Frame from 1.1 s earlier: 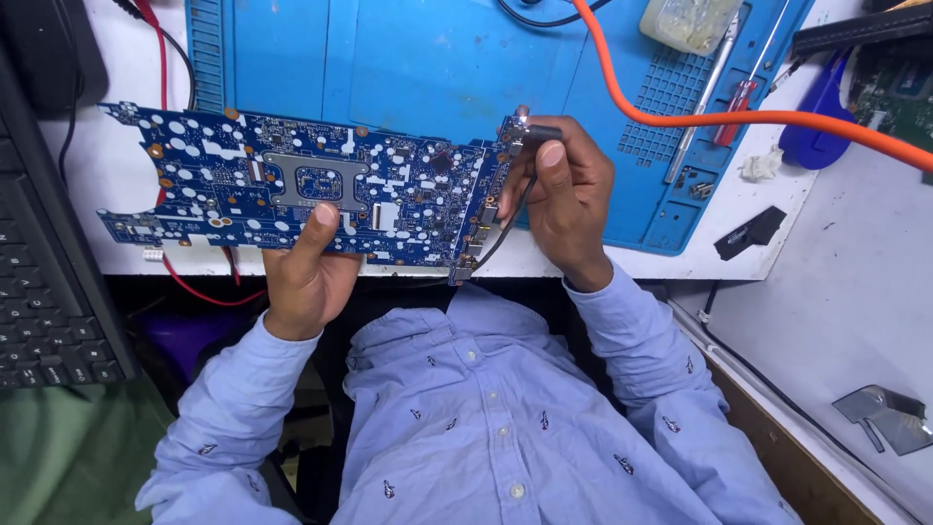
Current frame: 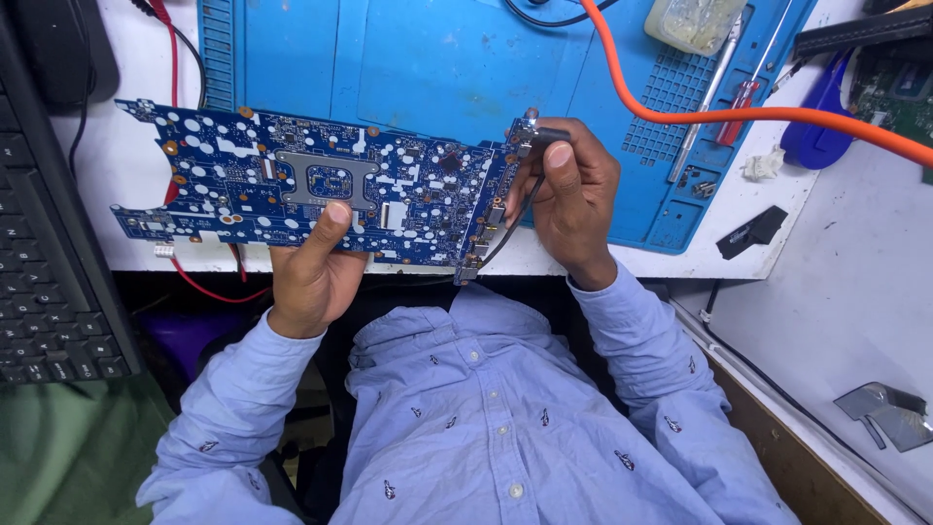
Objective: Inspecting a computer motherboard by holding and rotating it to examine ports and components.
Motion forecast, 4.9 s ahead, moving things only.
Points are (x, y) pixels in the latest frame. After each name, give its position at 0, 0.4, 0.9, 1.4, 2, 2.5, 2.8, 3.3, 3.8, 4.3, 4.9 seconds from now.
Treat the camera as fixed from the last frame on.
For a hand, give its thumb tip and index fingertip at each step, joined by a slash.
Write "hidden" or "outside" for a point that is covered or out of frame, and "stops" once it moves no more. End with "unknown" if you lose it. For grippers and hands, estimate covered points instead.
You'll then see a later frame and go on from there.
blue laptop motherboard: (329, 187) (329, 188) (328, 188) (332, 187) (338, 187) (336, 190) (341, 187) (342, 188) (340, 188) (350, 186) (361, 187)
black power plug with cable: (550, 137) (549, 140) (547, 140) (553, 143) (554, 143) (554, 144) (556, 143) (556, 148) (561, 146) (565, 160) (558, 173)
left hand: (343, 215)/(302, 152) (340, 212)/(300, 149) (344, 222)/(312, 172) (334, 212)/(299, 155) (340, 212)/(300, 154) (341, 216)/(313, 165) (345, 217)/(323, 165) (344, 215)/(315, 155) (345, 210)/(313, 152) (353, 218)/(333, 175) (360, 214)/(363, 207)
right hand: (559, 150)/(520, 136) (558, 154)/(519, 135) (559, 155)/(516, 130) (604, 163)/(533, 123) (686, 268)/(601, 231) (840, 425)/(640, 371) (767, 447)/(599, 385) (593, 179)/(595, 158) (545, 196)/(575, 142) (547, 199)/(573, 141) (546, 206)/(573, 161)

